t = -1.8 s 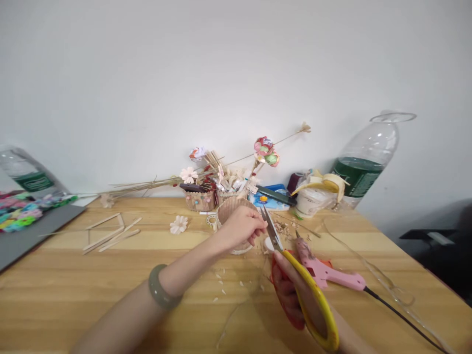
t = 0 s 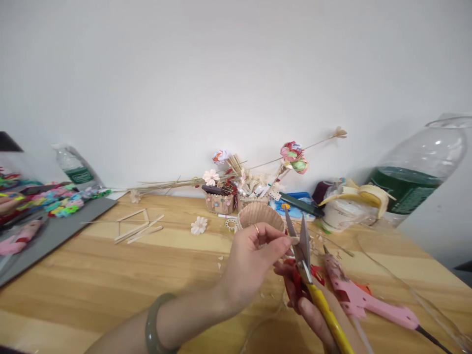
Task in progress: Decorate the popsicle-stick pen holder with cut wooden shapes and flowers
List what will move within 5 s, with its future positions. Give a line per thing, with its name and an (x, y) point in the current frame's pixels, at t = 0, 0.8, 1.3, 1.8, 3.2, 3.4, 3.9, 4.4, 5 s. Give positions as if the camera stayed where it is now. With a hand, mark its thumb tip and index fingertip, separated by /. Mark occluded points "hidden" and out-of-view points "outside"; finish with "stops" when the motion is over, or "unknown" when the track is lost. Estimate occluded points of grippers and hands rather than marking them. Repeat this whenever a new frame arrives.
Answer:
scissors with yellow and red handles: (308, 278) (307, 276) (308, 276) (307, 278) (362, 271) (364, 274) (360, 271) (318, 294) (314, 291)
small pale wood piece: (294, 241) (290, 239) (290, 239) (290, 242) (302, 265) (303, 268) (304, 267) (299, 253) (295, 251)
left hand: (291, 237)/(286, 244) (289, 236)/(283, 244) (290, 235)/(285, 242) (294, 241)/(287, 242) (307, 268)/(302, 268) (308, 273)/(301, 272) (308, 266)/(300, 267) (304, 252)/(293, 251) (299, 249)/(287, 250)
right hand: (288, 293)/(279, 283) (289, 291)/(282, 286) (279, 292)/(290, 297) (278, 291)/(293, 297) (304, 270)/(306, 268) (305, 268)/(310, 272) (304, 267)/(311, 272) (301, 317)/(288, 308) (293, 312)/(287, 299)

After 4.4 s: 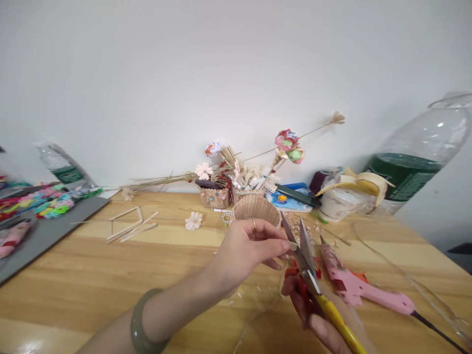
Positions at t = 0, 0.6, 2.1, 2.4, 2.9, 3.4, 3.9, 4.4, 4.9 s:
scissors with yellow and red handles: (313, 286) (310, 283) (313, 282) (319, 278) (308, 277) (305, 275) (307, 276) (316, 276) (308, 275)
small pale wood piece: (293, 246) (288, 244) (285, 241) (283, 240) stops
left hand: (298, 245)/(287, 244) (293, 242)/(280, 244) (288, 240)/(280, 240) (286, 238)/(280, 235) (287, 235)/(282, 230) (291, 236)/(278, 233) (290, 235)/(275, 234) (286, 230)/(278, 231) (288, 238)/(278, 233)
right hand: (296, 310)/(284, 300) (289, 305)/(283, 291) (290, 307)/(299, 311) (312, 299)/(306, 307) (297, 299)/(295, 311) (280, 302)/(286, 296) (289, 299)/(291, 296) (304, 292)/(306, 311) (290, 293)/(280, 283)

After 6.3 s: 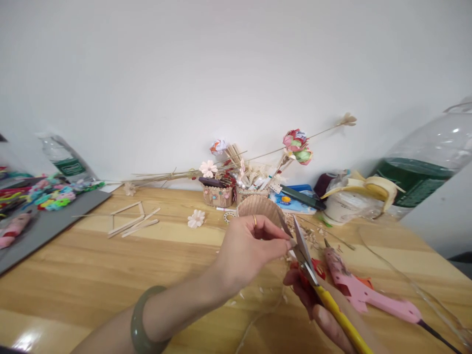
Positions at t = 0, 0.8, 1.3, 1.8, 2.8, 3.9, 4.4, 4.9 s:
scissors with yellow and red handles: (314, 280) (313, 279) (315, 275) (315, 278) (369, 257) (363, 249) (372, 245) (314, 279)
small pale wood piece: (292, 244) (290, 242) (297, 239) (291, 236) (298, 249) (300, 255) (301, 252) (292, 238)
left hand: (302, 247)/(286, 241) (297, 246)/(286, 241) (306, 240)/(295, 239) (293, 236)/(291, 239) (304, 251)/(296, 256) (311, 260)/(297, 263) (309, 251)/(294, 249) (299, 239)/(287, 239)
right hand: (294, 306)/(282, 283) (292, 302)/(294, 303) (289, 296)/(297, 295) (295, 307)/(298, 308) (300, 256)/(306, 257) (300, 251)/(302, 254) (307, 246)/(313, 255) (294, 298)/(287, 293)

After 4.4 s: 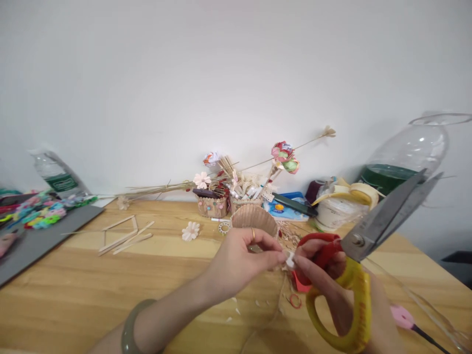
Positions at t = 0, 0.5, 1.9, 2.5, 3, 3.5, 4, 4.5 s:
scissors with yellow and red handles: (353, 250) (306, 288) (305, 284) (310, 285) (312, 286) (334, 253) (344, 253) (304, 287)
small pale wood piece: (290, 260) (280, 246) (279, 245) (279, 246) (281, 246) (286, 268) (290, 262) (281, 246)
left hand: (295, 259)/(283, 257) (286, 247)/(276, 247) (288, 249)/(275, 248) (289, 251)/(277, 250) (286, 251)/(276, 252) (288, 271)/(283, 271) (294, 266)/(286, 262) (287, 247)/(276, 246)
right hand: (295, 254)/(302, 262) (286, 308)/(282, 304) (302, 287)/(296, 293) (290, 306)/(301, 314) (291, 311)/(315, 324) (289, 265)/(294, 266) (288, 258)/(297, 267) (283, 309)/(281, 306)

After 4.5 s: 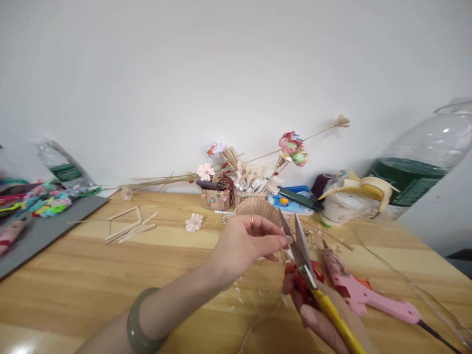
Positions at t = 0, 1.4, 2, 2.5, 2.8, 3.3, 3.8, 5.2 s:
scissors with yellow and red handles: (310, 281) (307, 277) (306, 277) (303, 275) (304, 275) (318, 273) (313, 277) (306, 275)
small pale wood piece: (290, 240) (284, 236) (285, 230) (283, 231) (283, 230) (286, 235) (286, 236) (285, 240)
left hand: (297, 241)/(284, 240) (290, 233)/(278, 237) (287, 228)/(280, 233) (284, 229)/(278, 237) (284, 227)/(277, 234) (289, 233)/(280, 232) (290, 236)/(284, 230) (290, 242)/(278, 239)
right hand: (289, 302)/(285, 299) (287, 295)/(303, 309) (291, 298)/(280, 303) (286, 292)/(285, 303) (277, 294)/(291, 304) (303, 293)/(300, 311) (300, 300)/(294, 309) (287, 300)/(292, 299)

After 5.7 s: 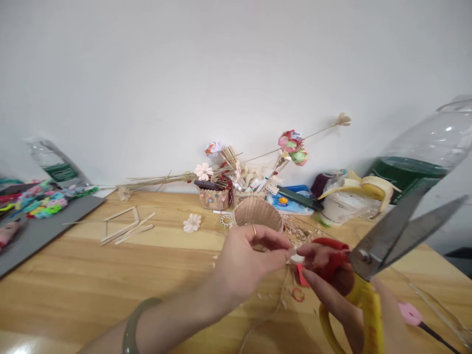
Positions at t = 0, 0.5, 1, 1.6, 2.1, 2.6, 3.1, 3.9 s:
scissors with yellow and red handles: (362, 268) (358, 256) (358, 250) (307, 282) (305, 278) (306, 279) (308, 280) (312, 283)
small pale wood piece: (292, 253) (296, 259) (297, 258) (290, 244) (288, 241) (284, 239) (286, 240) (286, 244)
left hand: (295, 253)/(291, 247) (300, 262)/(294, 250) (300, 259)/(295, 256) (295, 245)/(284, 244) (292, 239)/(283, 245) (287, 238)/(279, 242) (289, 240)/(281, 243) (290, 249)/(279, 244)
right hand: (299, 264)/(313, 272) (297, 258)/(314, 262) (299, 249)/(306, 260) (294, 287)/(285, 273) (293, 276)/(285, 262) unknown

